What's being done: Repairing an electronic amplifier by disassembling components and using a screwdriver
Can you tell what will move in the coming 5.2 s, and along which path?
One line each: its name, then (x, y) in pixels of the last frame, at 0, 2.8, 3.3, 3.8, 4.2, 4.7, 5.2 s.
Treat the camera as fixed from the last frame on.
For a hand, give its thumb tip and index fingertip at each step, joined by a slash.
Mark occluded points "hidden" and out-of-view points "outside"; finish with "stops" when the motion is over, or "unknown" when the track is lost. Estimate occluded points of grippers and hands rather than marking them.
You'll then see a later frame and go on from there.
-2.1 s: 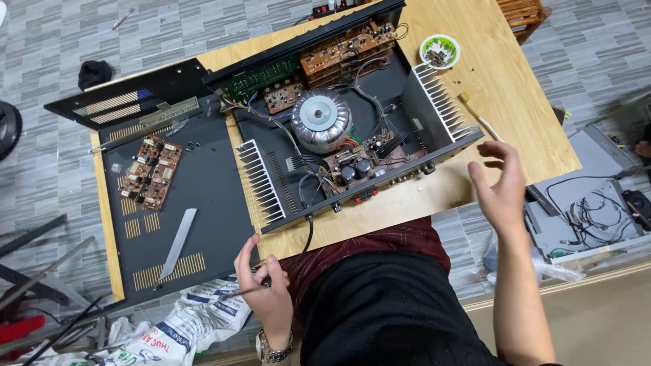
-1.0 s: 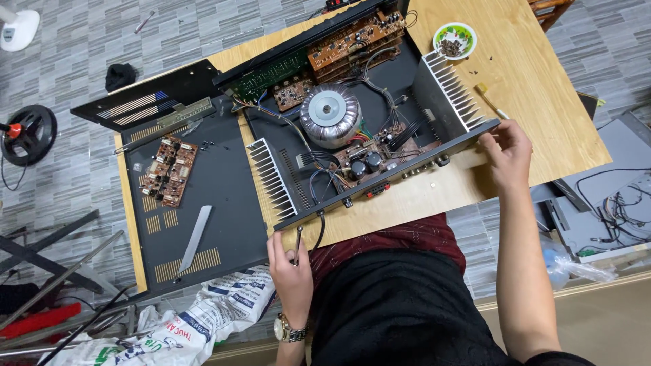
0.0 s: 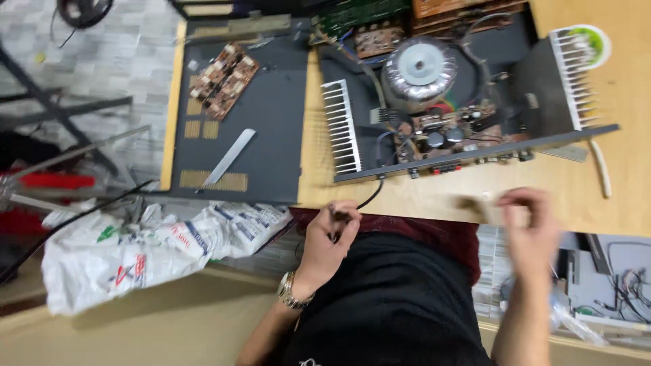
orange-handled screwdriver: hidden outside (525, 208) (499, 204) (506, 208) (522, 214) (530, 215)
black power cord: (366, 202) (327, 208) (338, 219) (354, 237) (366, 250) (386, 268) (400, 259)
left hand: (356, 218)/(358, 220) (293, 234)/(291, 230) unknown
right hand: (507, 205)/(510, 199) outside (510, 226)/(508, 221) (495, 228)/(502, 234) (500, 229)/(504, 234) (509, 236)/(510, 229) (517, 236)/(515, 231)

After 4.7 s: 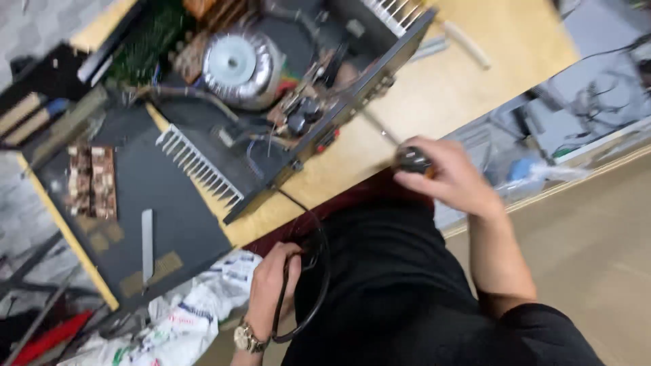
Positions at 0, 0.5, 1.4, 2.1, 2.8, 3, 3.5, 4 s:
open black amplifier chassis: (259, 81) (259, 81) (259, 81) (259, 81) (259, 81) (259, 81) (280, 82) (275, 86)
orange-handled screwdriver: (397, 145) (403, 143) (388, 149) (343, 213) (302, 247) (310, 253) (350, 242) (345, 234)
black power cord: (327, 259) (327, 249) (325, 245) (311, 219) (292, 201) stops
left hand: (295, 256)/(300, 251) (284, 249)/(298, 254) (319, 236)/(322, 216) (306, 247)/(310, 216) (309, 238)/(305, 212) (292, 235)/(297, 232) (255, 209)/(257, 215) (248, 210)/(253, 216)
right hand: (395, 175)/(397, 163) (401, 171)/(402, 163) (391, 179)/(395, 173) (338, 269)/(341, 257) (315, 276)/(329, 275) (328, 274)/(344, 285) (367, 249)/(369, 264) (362, 243)/(366, 257)

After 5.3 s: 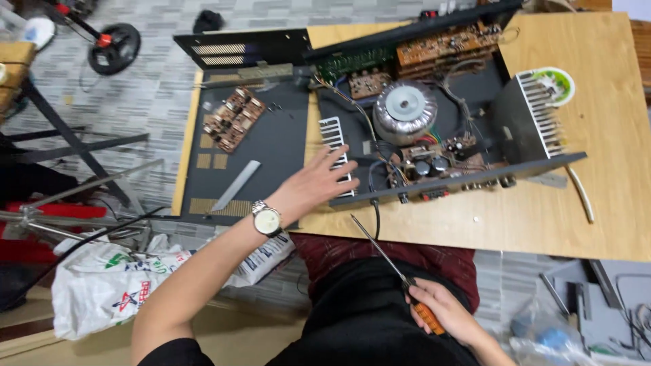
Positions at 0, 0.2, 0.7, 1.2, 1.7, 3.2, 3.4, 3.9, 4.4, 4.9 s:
orange-handled screwdriver: (401, 276) (401, 276) (399, 275) (393, 272) (392, 273) (381, 263) (365, 275) (437, 247) (493, 176) (489, 171)
left hand: (315, 184)/(355, 184) (316, 180)/(354, 184) (311, 178)/(354, 181) (311, 178)/(349, 182) (313, 177)/(350, 184) (349, 263)/(356, 261) (343, 249)/(355, 258) (336, 222)/(329, 220) (340, 211)/(334, 210) (340, 211)/(335, 209)
right hand: (410, 287)/(410, 304) (409, 286)/(409, 301) (408, 288)/(408, 303) (405, 287)/(407, 305) (405, 289)/(407, 306) (391, 283)/(401, 297) (376, 295)/(381, 295) (429, 263)/(425, 250) (478, 201)/(473, 196) (474, 197)/(471, 193)

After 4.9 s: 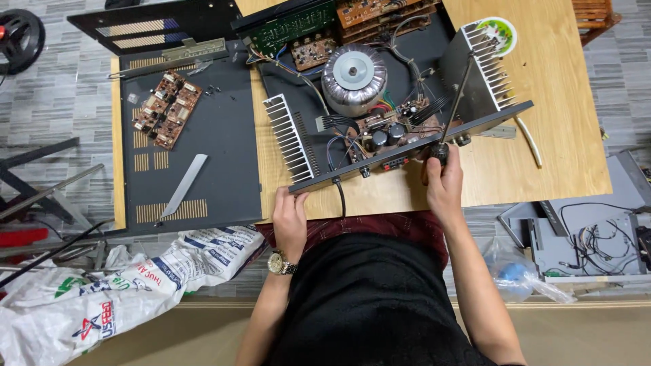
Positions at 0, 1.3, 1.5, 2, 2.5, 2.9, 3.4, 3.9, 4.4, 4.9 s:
open black amplifier chassis: (376, 88) (374, 68) stops
orange-handled screwdriver: (447, 129) (442, 99) (432, 121) (314, 213) (309, 227) (311, 225) (313, 225) (311, 223) (310, 224) (315, 221)
left hand: (305, 193)/(300, 191) (300, 161)/(292, 159) (296, 169)/(291, 164) (332, 263)/(329, 256) (325, 283)/(325, 269) (333, 281)/(324, 263) (332, 279)/(325, 273) (332, 266)/(322, 244) (328, 263)/(329, 247) (336, 266)/(333, 242)
right hand: (435, 158)/(432, 155) (434, 124)/(429, 123) (417, 150)/(407, 146) (311, 234)/(301, 220) (301, 211)/(297, 218) (305, 212)/(298, 217) (308, 213)/(299, 214) (300, 232)/(299, 212) (307, 243)/(308, 221) (311, 241)/(309, 217)

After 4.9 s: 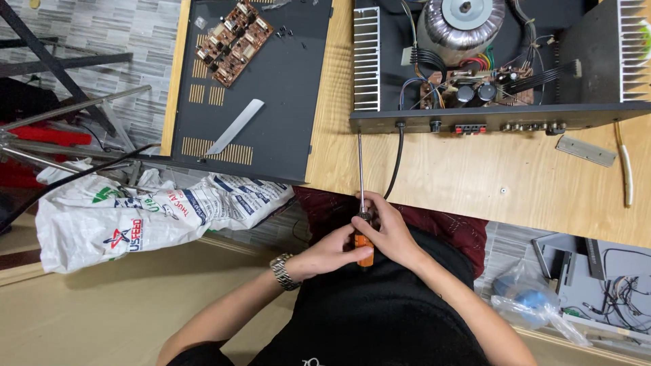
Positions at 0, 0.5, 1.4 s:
left hand: (375, 253)/(373, 227) (351, 230)/(341, 228) (345, 135)/(353, 120)
right hand: (353, 221)/(357, 195) (354, 221)/(355, 207) (354, 222)/(351, 215)

